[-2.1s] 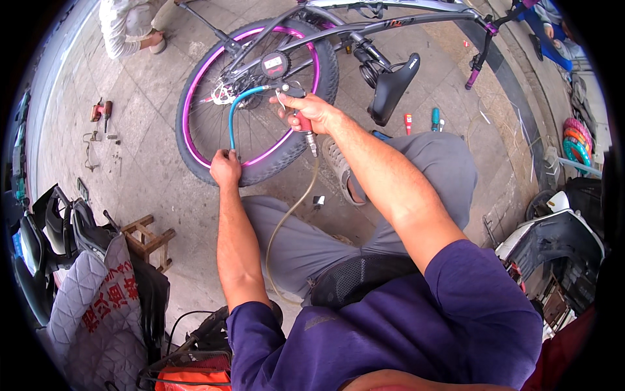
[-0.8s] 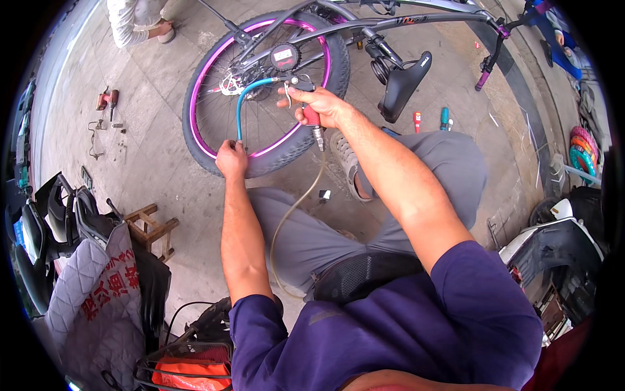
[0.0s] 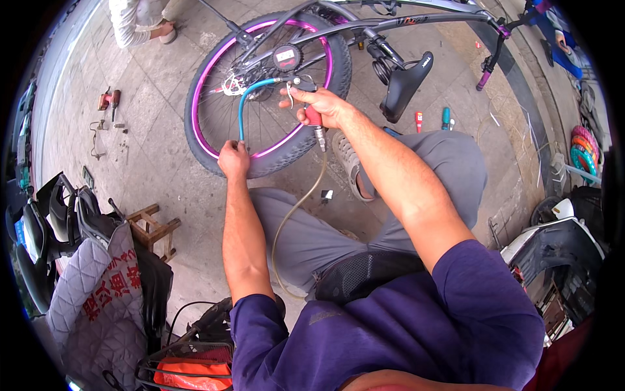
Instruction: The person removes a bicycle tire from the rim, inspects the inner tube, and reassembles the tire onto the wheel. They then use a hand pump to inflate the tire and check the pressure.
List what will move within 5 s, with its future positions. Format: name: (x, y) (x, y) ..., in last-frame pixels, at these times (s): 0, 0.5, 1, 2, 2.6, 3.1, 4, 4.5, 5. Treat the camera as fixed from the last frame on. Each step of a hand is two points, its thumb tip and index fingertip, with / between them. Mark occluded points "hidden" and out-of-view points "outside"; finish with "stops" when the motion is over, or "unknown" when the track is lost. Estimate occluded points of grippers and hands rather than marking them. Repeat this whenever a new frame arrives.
tire inflator gun with gauge and blue hose: (301, 83) (303, 81) (301, 80) (565, 184) (506, 111) (458, 169) hidden hidden hidden
left hand: (241, 142)/(236, 145) (243, 141)/(237, 146) (246, 142)/(236, 143) (315, 130)/(300, 113) (300, 152)/(287, 126) (292, 158)/(280, 130) (360, 161)/(341, 137) (409, 164)/(404, 143) (418, 184)/(421, 163)
right hand: (291, 89)/(282, 94) (292, 88)/(284, 93) (291, 83)/(285, 89) (573, 168)/(542, 115) (502, 114)/(491, 93) (454, 170)/(452, 161) (549, 120)/(466, 59) (456, 87)/(284, 89) (215, 130)/(224, 125)

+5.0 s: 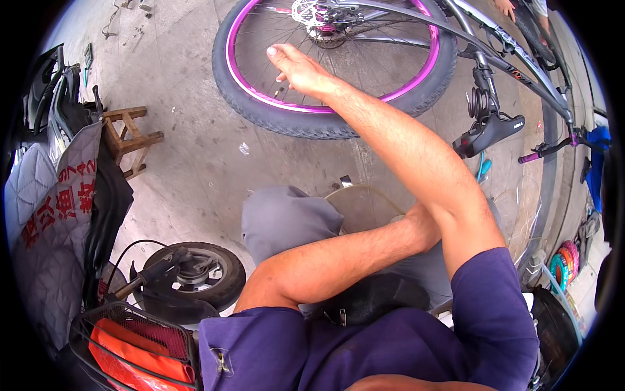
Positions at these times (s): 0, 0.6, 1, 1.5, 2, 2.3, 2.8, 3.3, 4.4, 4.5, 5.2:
small black valve cap: hidden hidden hidden hidden (271, 89) (257, 104) (232, 134) (227, 106) (257, 103) (258, 101) (261, 94)
left hand: (451, 227)/(463, 208) (463, 231)/(477, 212) (454, 239)/(465, 221) (287, 162)/(289, 161) (279, 93)/(272, 89) (257, 119)/(253, 119) (232, 135)/(231, 135) (226, 107)/(224, 104) (264, 101)/(258, 101) (264, 101)/(258, 101) (264, 96)/(263, 90)
right hand: (268, 49)/(275, 49) (257, 63)/(266, 64) (280, 36)/(269, 55) (456, 142)/(430, 124) (441, 174)/(433, 161) (287, 47)/(274, 66) (250, 54)/(252, 82) (368, 52)/(324, 77) (395, 109)/(418, 95) (394, 109)/(417, 96) (365, 149)/(370, 142)

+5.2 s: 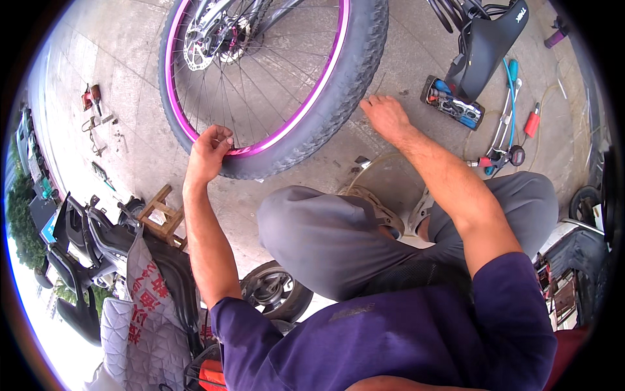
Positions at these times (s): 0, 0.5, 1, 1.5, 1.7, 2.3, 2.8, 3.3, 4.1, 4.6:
tire inflator gun with gauge and blue hose: (503, 156) (503, 156) (503, 156) (497, 158) (516, 175) hidden hidden hidden hidden hidden
small black valve cap: (228, 140) (224, 139) (218, 140) (210, 137) (208, 139) hidden hidden hidden hidden hidden
left hand: (231, 140)/(228, 134) (226, 139)/(220, 129) (217, 141)/(211, 131) (210, 141)/(204, 133) (208, 141)/(204, 132) unknown
right hand: (367, 115)/(368, 105) (373, 121)/(370, 114) (487, 128)/(489, 133) (500, 130)/(501, 133) (525, 154)/(522, 164) unknown

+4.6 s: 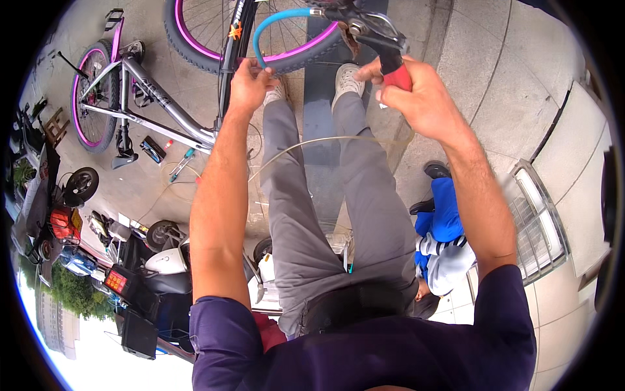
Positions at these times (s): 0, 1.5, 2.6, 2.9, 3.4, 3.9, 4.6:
tire inflator gun with gauge and blue hose: (356, 22) (322, 37) (333, 31) (341, 37) stops
left hand: (272, 68)/(266, 63) (259, 39)/(257, 51) (260, 47)/(253, 58) stops
right hand: (380, 89)/(372, 82) (327, 31)/(328, 33) (327, 42)/(317, 44) (329, 42)/(323, 47) (329, 34)/(331, 49) (333, 32)/(323, 45) (336, 35)/(317, 43)

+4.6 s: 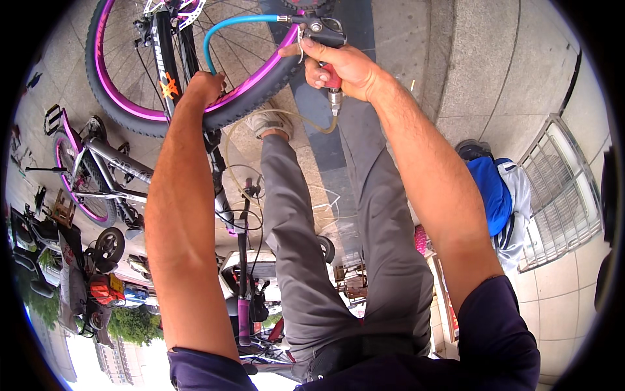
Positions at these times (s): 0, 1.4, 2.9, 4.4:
right hand: (302, 41)/(281, 58) (304, 38)/(296, 63) (304, 36)/(313, 63) (306, 39)/(307, 65)

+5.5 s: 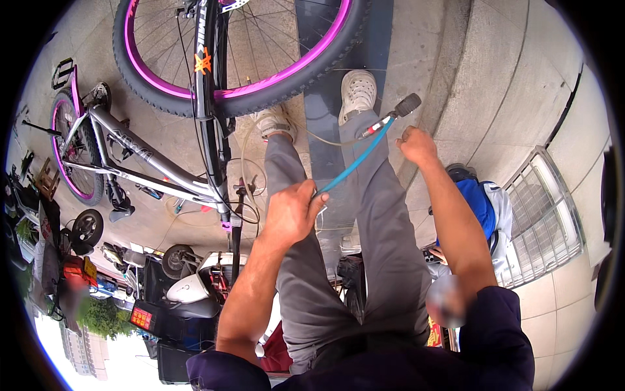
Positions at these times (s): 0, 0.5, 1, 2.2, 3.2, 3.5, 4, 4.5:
tire inflator gun with gauge and blue hose: (391, 117) (349, 117) (344, 112) (336, 107) (338, 107) (343, 117) (350, 138) (339, 113)
left hand: (325, 192)/(308, 193) (360, 212)/(351, 208) (355, 207)/(346, 204) (351, 203)/(341, 203) (352, 203)/(341, 204) (351, 203)/(339, 204) (356, 200)/(344, 202) (361, 199)/(350, 200)
right hand: (390, 132)/(397, 133) outside outside (249, 68)/(255, 67) (289, 60)/(281, 57) (261, 64)/(264, 63) (250, 68)/(252, 60) (264, 79)/(270, 79)

